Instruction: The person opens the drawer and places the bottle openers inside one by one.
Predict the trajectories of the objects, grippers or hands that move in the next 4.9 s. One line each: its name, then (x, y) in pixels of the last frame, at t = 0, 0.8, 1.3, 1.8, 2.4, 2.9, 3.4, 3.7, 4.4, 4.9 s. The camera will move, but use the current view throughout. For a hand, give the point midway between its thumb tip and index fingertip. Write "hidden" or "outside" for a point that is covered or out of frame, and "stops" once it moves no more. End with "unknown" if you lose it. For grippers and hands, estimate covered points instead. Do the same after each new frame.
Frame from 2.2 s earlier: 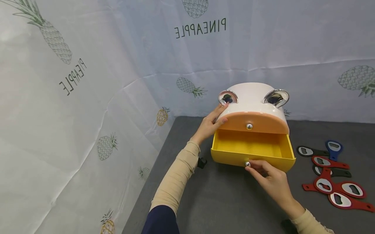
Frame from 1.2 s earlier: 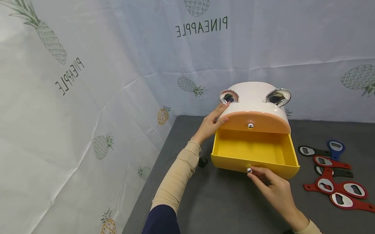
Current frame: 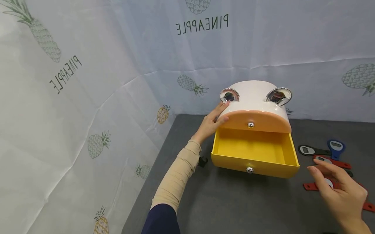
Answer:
red bottle opener: (328, 183) (328, 183) (327, 182) (327, 180) (335, 165) (315, 144) (267, 138) (252, 144) (246, 150) (241, 149)
right hand: (318, 165) (336, 177) (330, 183) (334, 185) (341, 167) (320, 146) (273, 143) (255, 148) (249, 154) (251, 154)

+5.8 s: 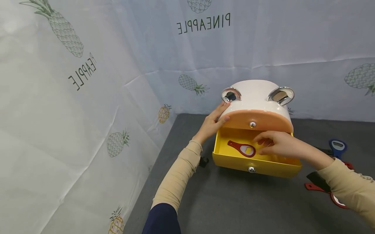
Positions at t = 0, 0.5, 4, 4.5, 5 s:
red bottle opener: hidden hidden hidden (345, 168) (324, 150)
right hand: (258, 149) (286, 141) unknown

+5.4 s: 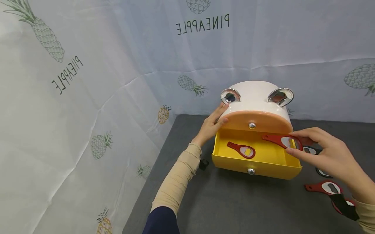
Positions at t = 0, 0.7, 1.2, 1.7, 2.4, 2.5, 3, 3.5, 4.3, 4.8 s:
red bottle opener: (284, 142) (252, 147) (248, 151) (250, 152) stops
right hand: (292, 146) (257, 151) (256, 157) (258, 157) (257, 150) (259, 149) (288, 143) (328, 150) (335, 183) unknown

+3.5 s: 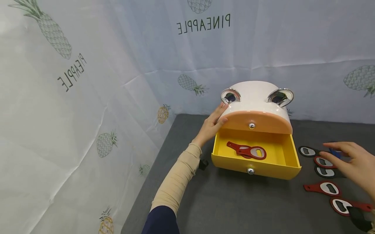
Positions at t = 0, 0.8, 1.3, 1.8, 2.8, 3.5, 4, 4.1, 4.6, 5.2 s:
red bottle opener: (324, 189) (324, 189) (321, 187) (320, 186) hidden (263, 136) (248, 144) stops
right hand: (326, 149) (334, 183) unknown

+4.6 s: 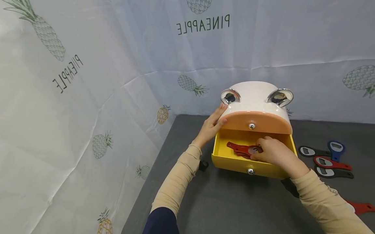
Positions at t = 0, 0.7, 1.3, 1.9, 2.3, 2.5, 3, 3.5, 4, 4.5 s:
yellow drawer: (255, 157) (255, 157) (255, 157) (255, 155) (255, 150) (254, 145) (253, 138) stops
right hand: (256, 156) (256, 144) (262, 169) (252, 176) (251, 165) (249, 157) (250, 145) (250, 144) (252, 146) (251, 155)

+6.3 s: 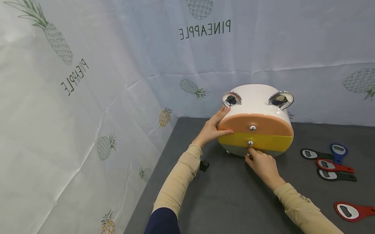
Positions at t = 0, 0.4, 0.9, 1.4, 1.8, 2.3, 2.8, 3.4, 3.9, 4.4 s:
gray-green drawer: (244, 151) (244, 151) (244, 151) (244, 151) (247, 152) (250, 153) (253, 157) (255, 164) stops
right hand: (250, 157) (250, 158) (250, 158) (250, 158) (249, 157) (249, 159) (249, 169) (251, 184) (249, 186) (261, 190)

